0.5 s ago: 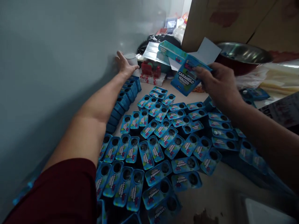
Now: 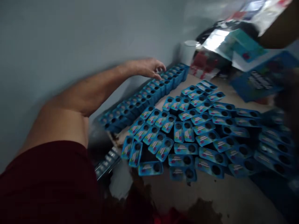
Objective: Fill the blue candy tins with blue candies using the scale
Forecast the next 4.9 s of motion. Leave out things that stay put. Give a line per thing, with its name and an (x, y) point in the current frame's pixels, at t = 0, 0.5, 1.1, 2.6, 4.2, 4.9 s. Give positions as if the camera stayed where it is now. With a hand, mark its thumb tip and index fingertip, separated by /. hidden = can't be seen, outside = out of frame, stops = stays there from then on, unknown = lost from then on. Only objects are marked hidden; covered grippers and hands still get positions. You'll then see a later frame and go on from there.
bunch of blue candy tins: (153, 129) (153, 129) (153, 129) (153, 129) (158, 124) (166, 134)
left hand: (160, 81)/(162, 75) (95, 122)/(92, 116) (96, 131)/(101, 124) (154, 172)/(151, 164) (146, 123)/(142, 113) (149, 132)/(143, 123)

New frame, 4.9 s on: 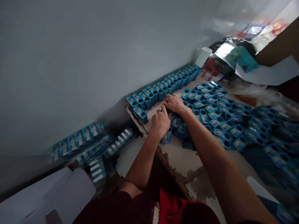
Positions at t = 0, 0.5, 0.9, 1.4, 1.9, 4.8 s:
left hand: (169, 113)/(164, 107) (169, 118)/(164, 108) (132, 95)/(130, 93) (135, 94)/(136, 92) (135, 93)/(135, 92) (177, 161)/(168, 137)

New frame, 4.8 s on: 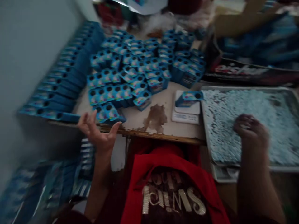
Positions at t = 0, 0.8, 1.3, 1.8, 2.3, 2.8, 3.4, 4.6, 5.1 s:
handful of blue candies: hidden (224, 111) (209, 90) (208, 91) (211, 90) (222, 102) (233, 113) (230, 110) (232, 108)
left hand: (120, 122)/(97, 111) (185, 109)/(179, 90) (181, 105)/(176, 89) (179, 103)/(174, 87) (183, 103)/(174, 88) (181, 103)/(174, 92) (191, 94)/(182, 91) (187, 95)/(180, 87) (193, 108)/(187, 90)

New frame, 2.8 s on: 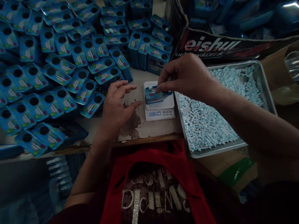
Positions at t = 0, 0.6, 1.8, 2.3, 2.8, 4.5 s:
blue candy tin: (156, 94) (156, 94) (156, 94) (157, 90) (160, 91) (163, 98)
handful of blue candies: (193, 90) (206, 99) (202, 97) (203, 95) hidden hidden
left hand: (145, 102)/(135, 87) (151, 92)/(143, 85) (147, 92)/(135, 82) (165, 101)/(153, 80) (164, 97)/(152, 83) unknown
right hand: (151, 90)/(159, 88) (206, 96)/(210, 92) (198, 90)/(201, 92) (198, 91)/(198, 94) (191, 98)/(191, 97) (188, 84)/(190, 85)

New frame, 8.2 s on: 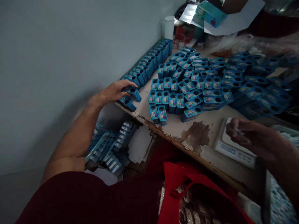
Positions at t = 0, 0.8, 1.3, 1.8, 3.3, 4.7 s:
blue candy tin: (132, 93) (139, 102) (151, 105) stops
blue candy tin: (162, 114) (170, 127) (243, 131) (244, 131) (249, 132) (256, 134)
handful of blue candies: hidden hidden hidden outside (279, 134) outside
left hand: (134, 90)/(133, 87) (137, 102)/(139, 96) unknown
right hand: (230, 123)/(231, 132) (184, 126)/(178, 130) (259, 138)/(259, 138) (280, 154)/(293, 157) (276, 135)/(254, 129) outside

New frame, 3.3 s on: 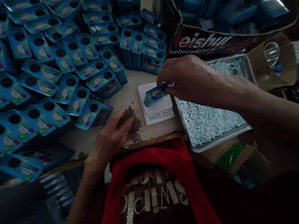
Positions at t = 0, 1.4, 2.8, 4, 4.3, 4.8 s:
handful of blue candies: (171, 85) (210, 90) hidden hidden (200, 95) (189, 89)
left hand: (128, 123)/(133, 118) (134, 116)/(136, 108) (127, 120)/(131, 114) (122, 121)/(125, 114) (131, 114)/(134, 109) (148, 91)/(151, 89)
right hand: (170, 87)/(156, 90) (208, 81)/(206, 92) unknown

